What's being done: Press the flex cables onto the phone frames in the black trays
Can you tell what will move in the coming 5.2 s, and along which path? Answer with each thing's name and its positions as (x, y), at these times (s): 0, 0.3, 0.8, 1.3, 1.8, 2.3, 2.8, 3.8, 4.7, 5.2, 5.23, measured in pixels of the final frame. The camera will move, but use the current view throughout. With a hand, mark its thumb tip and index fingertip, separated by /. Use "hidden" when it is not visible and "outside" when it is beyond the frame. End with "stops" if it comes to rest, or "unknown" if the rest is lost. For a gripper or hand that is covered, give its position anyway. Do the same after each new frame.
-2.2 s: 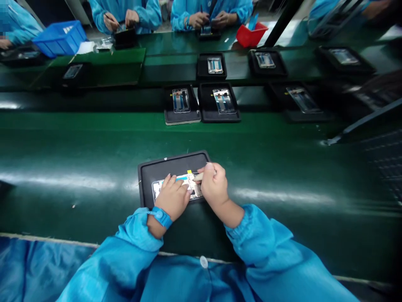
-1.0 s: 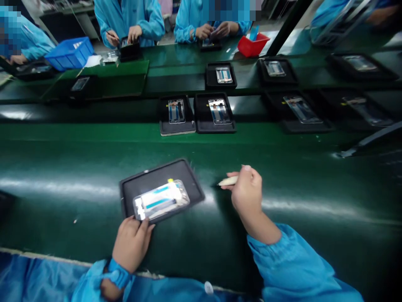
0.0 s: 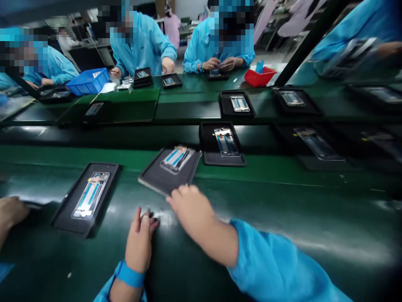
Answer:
black tray with phone frame: (171, 169) (184, 247) (191, 263) (189, 259) stops
cream pen-shaped pressing tool: hidden hidden hidden hidden outside outside (259, 296) (251, 299) (250, 276) (243, 268) (243, 268)
left hand: (145, 213)/(147, 210) (151, 245)/(153, 235) (205, 277)/(204, 257) (211, 282)/(208, 270) outside (222, 291)/(223, 285) (222, 290)/(224, 286) (224, 291)/(224, 286) (211, 259)/(210, 259) (214, 263)/(217, 254) (213, 263)/(217, 254)
right hand: (171, 200)/(173, 201) (182, 297)/(181, 289) (230, 263)/(224, 259) (221, 265)/(215, 256) outside (266, 269)/(254, 261) (267, 290)/(263, 277) (249, 282)/(238, 280) (258, 260)/(246, 254) (244, 259)/(241, 248) (244, 259)/(240, 248)

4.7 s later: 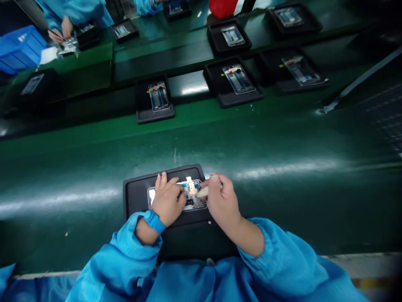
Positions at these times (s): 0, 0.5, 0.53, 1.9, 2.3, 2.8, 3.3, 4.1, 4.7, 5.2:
black tray with phone frame: (166, 197) (166, 197) (166, 197) (170, 200) (150, 194) (52, 190) stops
black tray with phone frame: (155, 100) (155, 100) (155, 100) (155, 100) (155, 100) (155, 100) (137, 175) (169, 188) (166, 199) (166, 198)
cream pen-shaped pressing tool: (207, 190) (201, 187) (200, 187) (208, 171) hidden hidden hidden hidden (213, 226) (212, 206)
left hand: (182, 192)/(183, 193) (184, 194)/(188, 188) (184, 194)/(188, 188) (158, 208)/(155, 197) (130, 231)/(130, 226) (94, 201)/(84, 200) (130, 195)/(133, 187) (163, 214)/(160, 201) (191, 206)/(190, 207) (191, 211)/(193, 211)
right hand: (210, 177)/(205, 178) (201, 180)/(200, 174) (201, 180)/(199, 175) (214, 152)/(210, 155) (169, 132)/(170, 130) (152, 124)/(153, 126) (158, 225)/(160, 226) (209, 210)/(203, 209) (203, 224)/(197, 223) (201, 206)/(196, 206)

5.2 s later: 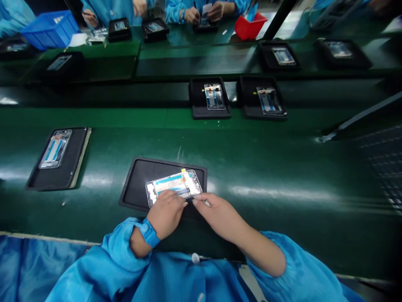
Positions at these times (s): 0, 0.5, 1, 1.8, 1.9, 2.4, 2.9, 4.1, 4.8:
cream pen-shaped pressing tool: (205, 202) (212, 197) (207, 193) (204, 187) (205, 186) (205, 183) (197, 176) (192, 175) (192, 177)
left hand: (185, 203)/(186, 204) (186, 199)/(188, 198) (186, 197)/(187, 197) (183, 185)/(185, 180) (183, 182)/(183, 173) (180, 183)/(180, 182) (181, 183)/(183, 180) stops
right hand: (195, 200)/(190, 200) (210, 177)/(210, 172) (211, 191)/(213, 182) (211, 175)/(205, 175) (213, 173)/(207, 173) (212, 170)/(208, 169) (195, 169)/(195, 163) (187, 167)/(183, 169) (192, 168)/(189, 173)

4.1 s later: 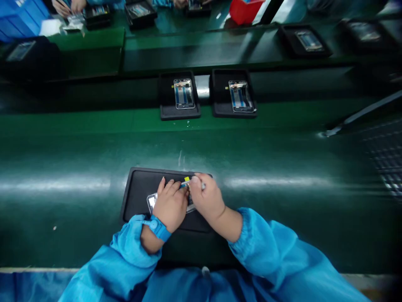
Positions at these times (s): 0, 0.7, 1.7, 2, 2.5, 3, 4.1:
right hand: (192, 177)/(186, 178) (197, 177)/(194, 181) (204, 172)/(200, 177) (203, 175)/(201, 172) (184, 183)/(181, 188) (202, 173)/(197, 179) (187, 181)/(185, 186)

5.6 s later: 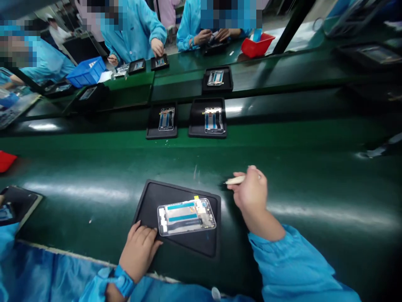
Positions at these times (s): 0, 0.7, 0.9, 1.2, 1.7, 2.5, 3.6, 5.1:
black tray with phone frame: (178, 218) (77, 183) stops
black tray with phone frame: (162, 120) (162, 120) (162, 120) (159, 115) (191, 180) (201, 212) (197, 208) (197, 208)
cream pen-shaped pressing tool: (240, 180) (234, 171) (226, 169) (223, 172) (265, 191) (224, 232) (229, 216) (224, 201)
left hand: (158, 242)/(160, 235) (112, 156)/(108, 156) (163, 141)/(153, 134) (168, 138)/(163, 141) (165, 225)/(163, 227) (204, 230)/(207, 223) (205, 220)/(207, 217) (200, 201)/(200, 199)
right hand: (251, 167)/(249, 170) (238, 155)/(239, 161) (227, 153)/(228, 160) (225, 157)/(224, 163) (271, 172)/(273, 177) (214, 227)/(207, 229) (232, 211)/(233, 202) (230, 186)/(223, 188)

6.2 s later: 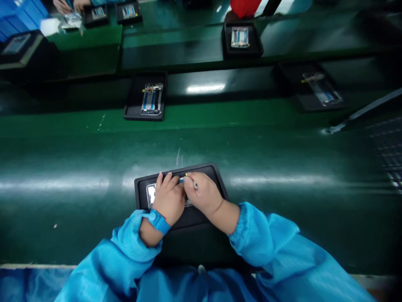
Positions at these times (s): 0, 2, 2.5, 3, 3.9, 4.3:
black tray with phone frame: (146, 96) (131, 91) (141, 108) (184, 189) (185, 194) (185, 194)
cream pen-shaped pressing tool: (193, 186) hidden (220, 163) (214, 183) (199, 227) (206, 210)
left hand: (181, 189)/(186, 182) (151, 124)/(138, 116) (135, 143)/(134, 144) (150, 230)/(151, 227) (181, 225)/(187, 215) (184, 220)/(187, 217)

